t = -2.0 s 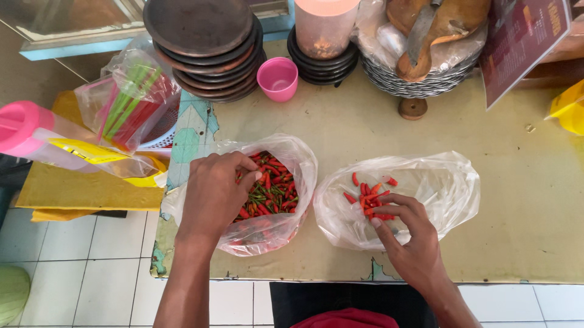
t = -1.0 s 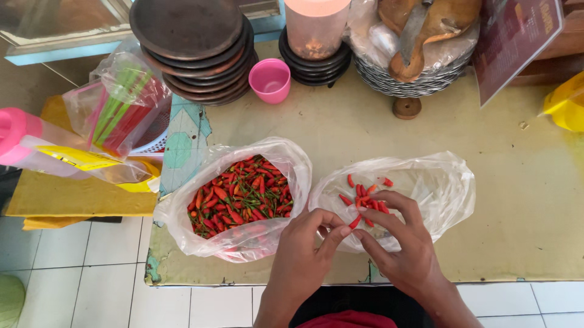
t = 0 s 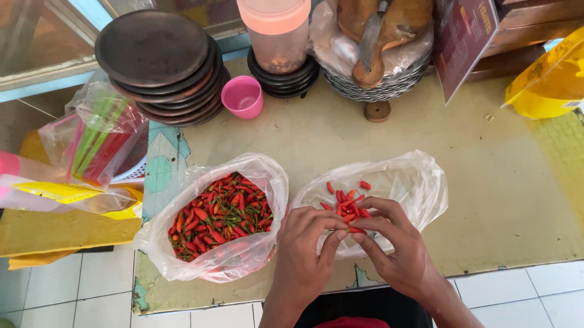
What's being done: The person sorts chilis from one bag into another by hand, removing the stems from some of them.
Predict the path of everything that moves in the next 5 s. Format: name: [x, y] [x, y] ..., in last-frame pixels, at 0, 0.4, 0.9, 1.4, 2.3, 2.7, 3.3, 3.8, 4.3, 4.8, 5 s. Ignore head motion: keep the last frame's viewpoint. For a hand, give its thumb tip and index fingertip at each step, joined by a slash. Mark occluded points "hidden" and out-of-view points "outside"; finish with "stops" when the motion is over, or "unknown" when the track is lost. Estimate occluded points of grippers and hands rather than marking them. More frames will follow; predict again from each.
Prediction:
red chili: [355, 231] [353, 235] [362, 219] hidden hidden hidden hidden hidden hidden hidden hidden
red chili: hidden hidden hidden hidden [247, 194] [311, 213] [352, 221] [364, 217] [401, 197] [430, 194] [444, 194]
left hand: [344, 232]/[340, 226] [341, 236]/[338, 232] [249, 215]/[238, 211] [265, 214]/[253, 201] [242, 203]/[239, 197] [302, 220]/[305, 215] [356, 233]/[342, 214] [357, 221]/[348, 217] [390, 197]/[386, 194] [421, 193]/[420, 186] [431, 195]/[430, 189]
right hand: [356, 238]/[354, 222] [354, 240]/[347, 234] [361, 221]/[359, 205] [362, 220]/[362, 203] [354, 225]/[354, 212] [341, 238]/[340, 215] [354, 234]/[356, 217] [365, 226]/[368, 212] [398, 204]/[400, 194] [427, 200]/[434, 193] [444, 201]/[446, 192]

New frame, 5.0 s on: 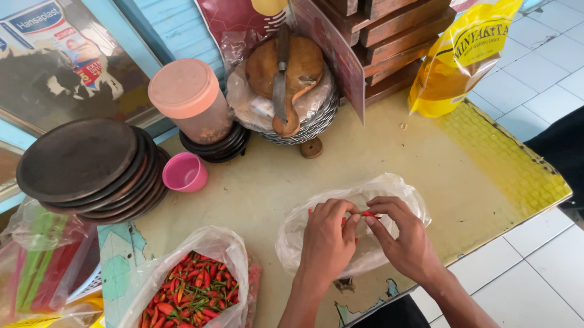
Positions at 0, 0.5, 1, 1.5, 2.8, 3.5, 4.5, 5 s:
plastic bag full of chilis: [190, 292] [190, 292] [190, 292] [190, 292] [316, 216] [316, 202] stops
plastic bag with a few stemmed chilis: [352, 224] [352, 224] [352, 224] [352, 224] [352, 224] [420, 225] [455, 213] [455, 213]
left hand: [356, 219]/[354, 214] [353, 224]/[354, 224] [212, 261]/[206, 257] [223, 282]/[205, 269] [273, 185]/[268, 184] [402, 219]/[405, 197] [336, 194]/[339, 187] [348, 190]/[344, 184]
right hand: [369, 220]/[370, 211] [366, 229]/[364, 227] [376, 224]/[376, 209] [373, 222]/[377, 209] [368, 177]/[370, 170] [499, 187]/[502, 183] [416, 218]/[417, 207] [406, 219]/[409, 208]

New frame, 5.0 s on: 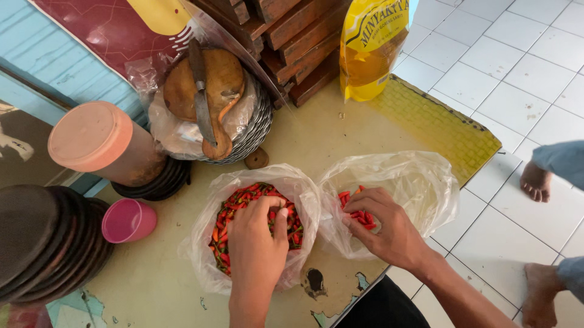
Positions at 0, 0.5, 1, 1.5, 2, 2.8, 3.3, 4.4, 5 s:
red chili: hidden [336, 219] [338, 217] [337, 221] [339, 225] [365, 194] hidden hidden hidden
left hand: [283, 211]/[277, 206] [325, 225]/[320, 218] [327, 223]/[322, 215] [325, 229]/[320, 220] [328, 233]/[324, 229] [278, 225]/[273, 215] [272, 217]/[267, 217] [310, 235]/[307, 214] [306, 232]/[302, 229]
right hand: [347, 222]/[347, 210] [336, 228]/[335, 214] [340, 225]/[342, 212] [339, 228]/[338, 217] [343, 230]/[338, 225] [365, 207]/[367, 177] [356, 214]/[355, 198] [322, 240]/[316, 223] [321, 236]/[317, 228]

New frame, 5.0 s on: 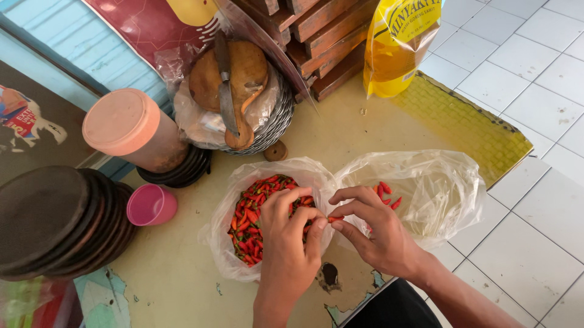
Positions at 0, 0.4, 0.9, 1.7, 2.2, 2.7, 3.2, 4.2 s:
small orange-red chili: [334, 220] [346, 211] hidden hidden hidden hidden hidden hidden
left hand: [322, 220]/[318, 218] [305, 213]/[305, 214] [293, 212]/[285, 202] [272, 221]/[269, 218] [268, 240]/[266, 238] [271, 245]/[263, 242] [275, 252]/[272, 250] [284, 224]/[276, 221]
right hand: [337, 226]/[333, 217] [349, 217]/[345, 211] [378, 203]/[381, 173] [319, 233]/[319, 217] [285, 249]/[281, 230] [286, 250]/[282, 233] [288, 251]/[286, 242] [366, 208]/[363, 189]

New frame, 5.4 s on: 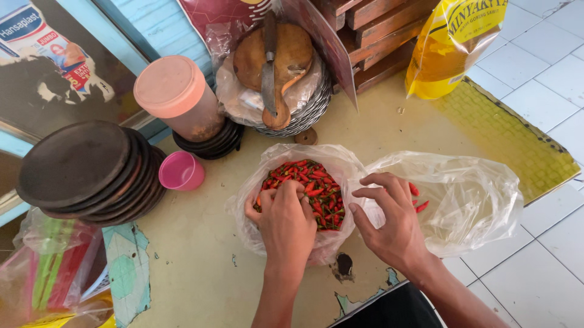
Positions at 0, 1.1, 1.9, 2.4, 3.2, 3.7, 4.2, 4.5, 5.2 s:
plastic bag full of chilis: [297, 202] [297, 202] [297, 202] [297, 202] [279, 210] [236, 235] [203, 252] stops
plastic bag with a few stemmed chilis: [443, 202] [443, 202] [443, 202] [443, 202] [443, 202] [443, 202] [425, 204] [402, 197] [380, 200]
red chili: [302, 194] [333, 202] [359, 194] hidden hidden hidden hidden hidden hidden
left hand: [306, 202]/[302, 194] [320, 204]/[317, 198] [310, 201]/[309, 198] [288, 206]/[285, 198] [228, 227]/[220, 222] [216, 243]/[182, 239] [227, 237]/[227, 230] [220, 237]/[220, 227] [299, 245]/[285, 239]
right hand: [353, 208]/[358, 194] [334, 210]/[333, 199] [360, 202]/[357, 195] [395, 204]/[392, 191] [342, 202]/[353, 191] [326, 215]/[335, 208] [344, 197]/[356, 175] [325, 183]/[321, 169] [304, 250]/[295, 230]

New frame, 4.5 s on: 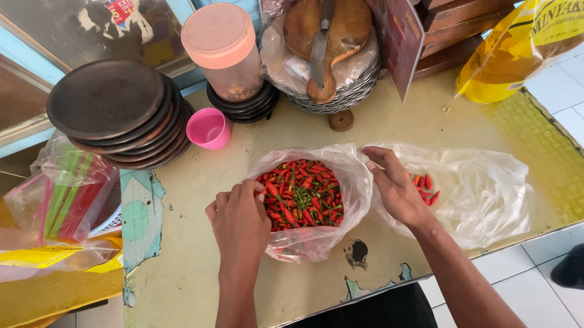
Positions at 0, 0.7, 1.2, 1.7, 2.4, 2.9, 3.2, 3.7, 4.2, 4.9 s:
orange chili: hidden hidden hidden hidden hidden hidden [309, 184] [321, 180] [344, 211] [346, 223]
left hand: [259, 199]/[260, 189] [347, 221]/[333, 212] [332, 226]/[327, 221] [332, 231]/[328, 229] [281, 203]/[282, 196] [303, 182]/[299, 179] [306, 190]/[296, 183] [314, 188]/[311, 177] [333, 218]/[330, 210] [330, 228]/[325, 221]
right hand: [372, 167]/[368, 152] [347, 228]/[346, 206] [342, 228]/[345, 213] [341, 233]/[344, 220] [399, 202]/[404, 191] [397, 205]/[399, 186] [394, 203]/[400, 186] [385, 207]/[390, 193] [343, 222]/[347, 200] [343, 233]/[342, 217]

